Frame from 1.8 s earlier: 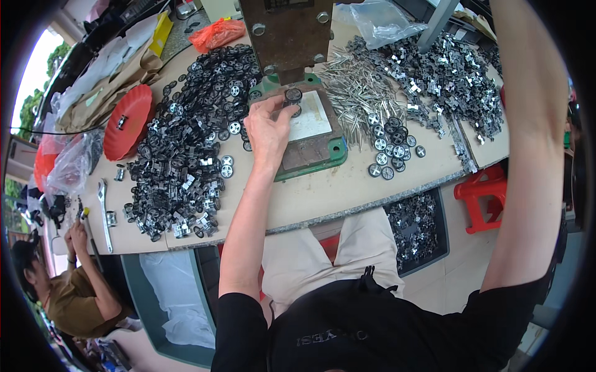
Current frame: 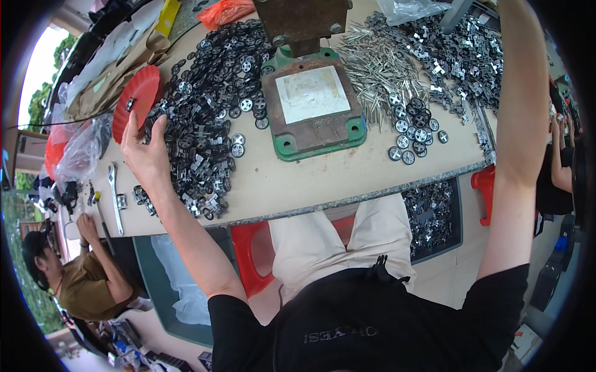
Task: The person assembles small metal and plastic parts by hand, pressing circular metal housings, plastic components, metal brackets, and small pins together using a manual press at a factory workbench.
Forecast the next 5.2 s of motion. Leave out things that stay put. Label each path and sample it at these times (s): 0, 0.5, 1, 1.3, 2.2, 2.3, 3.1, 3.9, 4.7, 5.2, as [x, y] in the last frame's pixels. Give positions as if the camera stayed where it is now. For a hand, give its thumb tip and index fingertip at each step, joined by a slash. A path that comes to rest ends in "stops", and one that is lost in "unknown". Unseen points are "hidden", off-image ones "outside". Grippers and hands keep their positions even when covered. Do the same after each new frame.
black and silver wheel: [237, 151] [250, 142] [332, 180] [348, 180] [354, 181] [357, 181] [359, 185] [362, 187] [367, 186] [362, 186]
thin metal pin: hidden hidden hidden hidden [379, 149] [366, 178] [362, 185] [364, 186] [383, 183] [379, 183]
small metal bracket: hidden hidden hidden hidden hidden hidden hidden [459, 126] [412, 174] [407, 168]
left hand: [178, 114]/[164, 103] [250, 145]/[251, 133] [326, 174]/[331, 168] [342, 178]/[349, 161] [348, 181]/[355, 162] [350, 180]/[359, 163] [354, 187]/[362, 166] [354, 184]/[364, 169] [362, 187]/[368, 169] [358, 188]/[364, 171]

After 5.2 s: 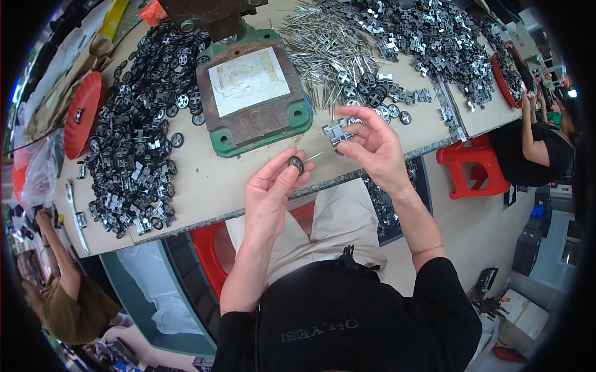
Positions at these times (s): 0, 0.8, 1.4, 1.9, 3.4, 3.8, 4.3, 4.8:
black and silver wheel: [295, 165] [296, 165] [303, 168] [314, 169] [296, 167] stops
thin metal pin: [313, 157] [316, 160] [320, 160] [325, 164] [310, 160] [310, 159] [311, 159] [318, 156]
small metal bracket: [338, 133] [336, 144] [336, 142] [330, 154] [306, 158] stops
black and silver wheel: hidden hidden hidden hidden [338, 131] [333, 134] [327, 133] [331, 146]
left hand: [291, 168]/[295, 149] [296, 171]/[294, 151] [303, 174]/[300, 154] [313, 176]/[310, 155] [291, 166]/[296, 150] stops
right hand: [344, 141]/[342, 116] [338, 156]/[337, 126] [336, 154]/[335, 128] [331, 166]/[336, 129] [344, 143]/[337, 124] [340, 144]/[328, 128] [335, 141]/[325, 126] [336, 155]/[320, 135]

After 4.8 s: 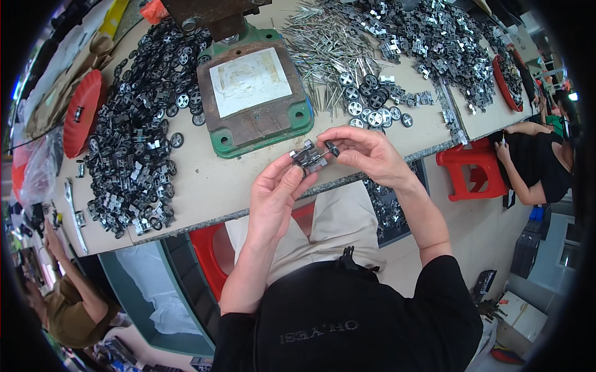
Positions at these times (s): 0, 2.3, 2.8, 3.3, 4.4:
black and silver wheel: [298, 169] [246, 77] [252, 75] hidden hidden
small metal bracket: [308, 158] [235, 70] [241, 69] hidden hidden
black and silver wheel: [332, 148] [241, 61] [248, 61] hidden hidden
left hand: [293, 168]/[300, 150] [243, 76]/[233, 66] [247, 73]/[233, 63] [99, 121]/[89, 116] [186, 133]/[182, 122]

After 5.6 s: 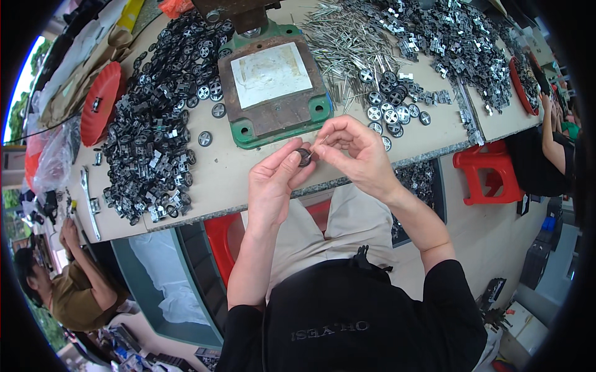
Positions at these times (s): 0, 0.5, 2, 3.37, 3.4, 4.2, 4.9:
black and silver wheel: [303, 157] [307, 158] [317, 154] [309, 162] [309, 162] [317, 166] [327, 172]
thin metal pin: [312, 149] [312, 151] hidden [323, 151] [323, 151] [333, 154] [342, 160]
small metal bracket: hidden hidden [413, 49] [349, 125] [352, 124] [358, 140] [368, 147]
left hand: [293, 155]/[297, 138] [296, 156]/[303, 139] [306, 153]/[315, 135] [302, 166]/[305, 146] [302, 166]/[305, 146] [305, 165]/[314, 149] [313, 169]/[325, 157]
right hand: [319, 148]/[317, 141] [320, 146]/[313, 137] [403, 52]/[413, 38] [358, 132]/[348, 112] [357, 132]/[349, 113] [359, 142]/[352, 125] [369, 149]/[366, 132]

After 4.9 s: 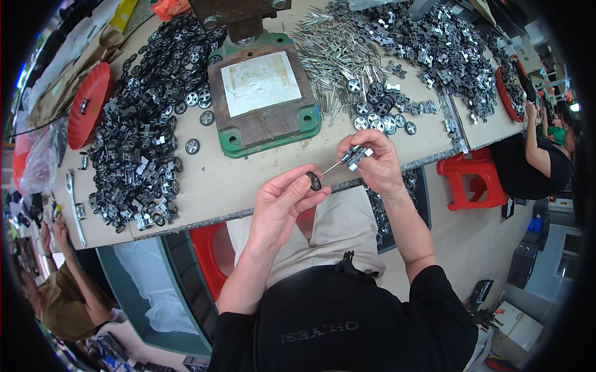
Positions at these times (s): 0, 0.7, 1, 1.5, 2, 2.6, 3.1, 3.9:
black and silver wheel: [314, 181] [308, 178] [306, 177] [310, 177] [314, 172] [317, 168] [295, 167] [304, 172]
thin metal pin: [330, 169] [322, 165] [321, 166] [323, 167] [326, 163] [330, 162] [310, 162] [323, 156]
small metal bracket: [356, 156] [345, 152] [338, 147] [335, 148] [335, 150] [329, 159] [308, 159] [315, 160]
black and silver wheel: hidden hidden hidden hidden hidden hidden [373, 123] [333, 145]
left hand: [300, 178]/[312, 166] [299, 178]/[307, 164] [299, 178]/[302, 161] [303, 181]/[301, 161] [308, 175]/[309, 155] [314, 174]/[309, 152] [285, 167]/[297, 154] [297, 171]/[306, 156]
right hand: [356, 159]/[353, 142] [351, 159]/[339, 141] [347, 155]/[339, 133] [340, 161]/[335, 146] [342, 157]/[345, 129] [328, 172]/[328, 147] [370, 126]/[364, 111] [336, 157]/[329, 143]

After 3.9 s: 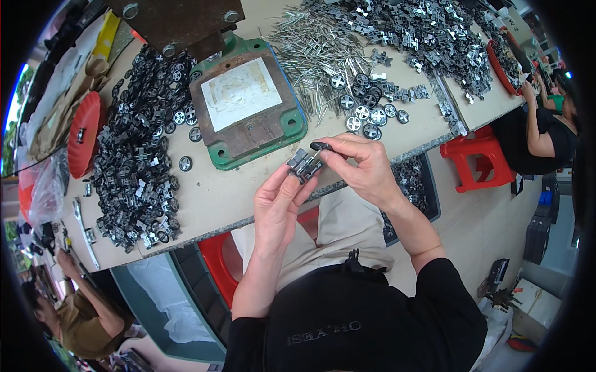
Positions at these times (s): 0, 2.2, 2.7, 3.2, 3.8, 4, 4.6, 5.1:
black and silver wheel: [295, 177] [247, 84] [228, 91] hidden hidden hidden hidden hidden
small metal bracket: [304, 164] [237, 78] [218, 85] hidden hidden hidden hidden hidden
black and silver wheel: [321, 146] [243, 69] [221, 75] hidden hidden hidden hidden hidden
black and silver wheel: [185, 164] [185, 164] [185, 164] [185, 164] [217, 165] [281, 172] [288, 173] [297, 171]
thin metal pin: hidden hidden hidden hidden hidden [308, 120] [292, 164] [299, 167]
left hand: [288, 176]/[296, 160] [232, 87]/[226, 78] [200, 99]/[193, 90] [174, 165]/[167, 146] [218, 171]/[217, 150] [268, 177]/[274, 153] [281, 179]/[285, 155] [286, 175]/[293, 155]

